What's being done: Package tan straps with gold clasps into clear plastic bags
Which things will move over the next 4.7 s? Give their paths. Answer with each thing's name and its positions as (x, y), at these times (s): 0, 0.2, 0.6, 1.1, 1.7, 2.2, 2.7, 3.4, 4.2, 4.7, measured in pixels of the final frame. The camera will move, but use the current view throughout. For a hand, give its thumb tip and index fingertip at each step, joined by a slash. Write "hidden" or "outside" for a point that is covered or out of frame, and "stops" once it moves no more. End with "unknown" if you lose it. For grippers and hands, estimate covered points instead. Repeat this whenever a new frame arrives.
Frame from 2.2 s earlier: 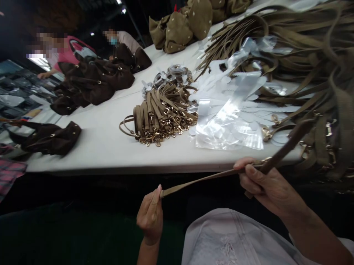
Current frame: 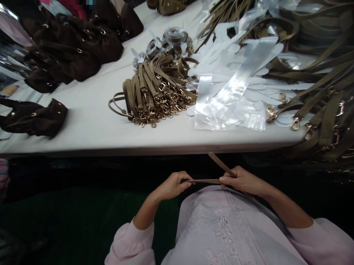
long tan strap: (226, 169) (241, 160) (247, 166) (230, 173) (228, 163) (213, 168) (212, 166) (201, 179) (198, 217) (202, 208)
short tan strap with gold buckle: (205, 181) (210, 185) (210, 185) (200, 181) (191, 183) (175, 171) (171, 177) (173, 180) (185, 216) (191, 218)
left hand: (194, 187)/(198, 186) (189, 186)/(194, 197) (183, 181)/(186, 188) (175, 165)/(173, 162) (163, 164)/(165, 153) (179, 162)/(176, 153) (154, 155)/(158, 148) (165, 168)/(162, 161) (167, 198)/(169, 191) (187, 201)/(186, 189)
right hand: (220, 178)/(225, 188) (229, 177)/(233, 185) (239, 183)/(232, 185) (223, 188)/(221, 192) (227, 172)/(215, 174) (220, 172)/(206, 168) (215, 169)/(207, 172) (203, 180)/(204, 187) (203, 229)/(197, 219) (207, 217)/(201, 209)

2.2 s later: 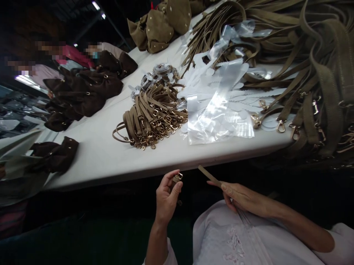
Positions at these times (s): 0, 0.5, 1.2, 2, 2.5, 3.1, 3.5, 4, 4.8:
long tan strap: (215, 181) (214, 179) (203, 195) (205, 240) (207, 228) (208, 197) (209, 193) (206, 193) (205, 191)
short tan strap with gold buckle: (178, 190) (174, 197) (175, 201) (193, 240) (199, 242) (200, 205) (204, 205) (201, 202) (198, 205)
left hand: (179, 180)/(176, 171) (156, 176)/(159, 169) (165, 188)/(162, 181) (171, 221)/(172, 213) (191, 222)/(189, 208) (198, 197)/(197, 187) (201, 194)/(201, 187) (196, 188)/(195, 185) (188, 186)/(189, 183)
right hand: (221, 184)/(209, 181) (216, 182)/(211, 185) (205, 197)/(208, 203) (210, 253)/(207, 242) (212, 238)/(209, 230) (209, 197)/(208, 203) (214, 191)/(210, 197) (213, 195)/(205, 187) (224, 197)/(224, 201)

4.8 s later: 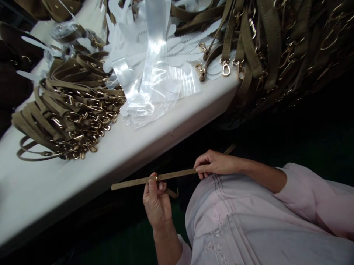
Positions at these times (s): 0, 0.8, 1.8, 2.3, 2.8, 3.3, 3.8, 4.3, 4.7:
long tan strap: (174, 174) (183, 172) (198, 156) (200, 152) (201, 155) (201, 185) (202, 192) (197, 173) (204, 180)
short tan strap with gold buckle: (170, 193) (174, 181) (189, 170) (190, 169) (189, 168) (190, 169) (194, 171) (186, 199) (194, 193)
left hand: (152, 179)/(156, 174) (176, 178)/(173, 170) (186, 169)/(185, 164) (189, 168)/(186, 164) (190, 170)/(186, 165) (194, 170)/(186, 165) (189, 171)/(190, 166) (187, 190)/(188, 182) (193, 189)/(198, 181)
right hand: (195, 172)/(196, 175) (192, 167)/(192, 165) (198, 151)/(195, 156) (193, 158)/(192, 161) (191, 167)/(190, 167) (197, 176)/(192, 176) (199, 184)/(194, 185) (203, 161)/(196, 160) (204, 163)/(221, 168)

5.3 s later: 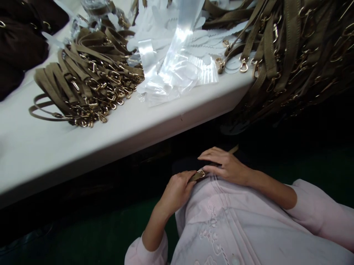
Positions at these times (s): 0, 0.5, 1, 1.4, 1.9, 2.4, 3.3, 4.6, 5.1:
long tan strap: (206, 171) (202, 158) (199, 152) (198, 153) (209, 143) (210, 147) (233, 154) (204, 166) (210, 156)
short tan strap with gold buckle: (195, 177) (188, 166) (191, 163) (193, 166) (193, 164) (191, 170) (187, 164) (184, 164) (192, 172)
left hand: (196, 181)/(202, 173) (186, 168)/(175, 161) (205, 165)/(204, 158) (199, 169)/(197, 169) (178, 178)/(177, 177) (169, 184)/(169, 179) (183, 159)/(185, 152) (173, 174)/(171, 161) (177, 183)/(180, 178)
right hand: (204, 169)/(198, 162) (204, 161)/(202, 163) (201, 154)/(202, 157) (202, 153)/(206, 157) (211, 144)/(215, 148) (212, 148)/(216, 151) (198, 162)/(187, 152) (199, 162)/(196, 157) (212, 158)/(210, 158)

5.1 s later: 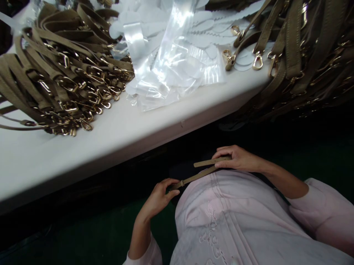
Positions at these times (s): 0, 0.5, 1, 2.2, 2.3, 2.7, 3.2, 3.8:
long tan strap: (213, 162) (210, 158) (210, 155) (207, 172) (207, 175) (209, 175) (242, 165) (242, 165)
left hand: (178, 189)/(180, 183) (187, 186)/(188, 181) (196, 183)/(199, 178) (195, 181)/(197, 171) (196, 183)/(198, 173) (196, 184)/(199, 175) (197, 186)/(200, 175) (198, 185)/(196, 174)
right hand: (215, 165)/(213, 164) (212, 162)/(212, 166) (213, 157)/(211, 165) (210, 170)/(213, 178) (209, 172)/(212, 180) (207, 178)/(207, 182) (202, 181)/(206, 186) (201, 181)/(200, 181)

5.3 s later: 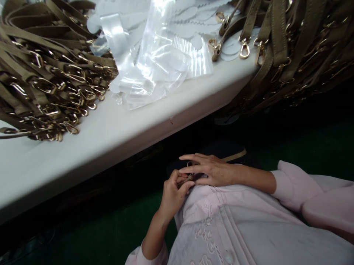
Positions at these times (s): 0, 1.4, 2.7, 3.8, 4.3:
long tan strap: (232, 157) (222, 174) hidden hidden hidden
short tan strap with gold buckle: (186, 177) (182, 186) hidden hidden hidden
left hand: (193, 180)/(186, 178) (159, 180)/(159, 177) unknown
right hand: (196, 183)/(181, 171) (215, 184)/(207, 178) unknown

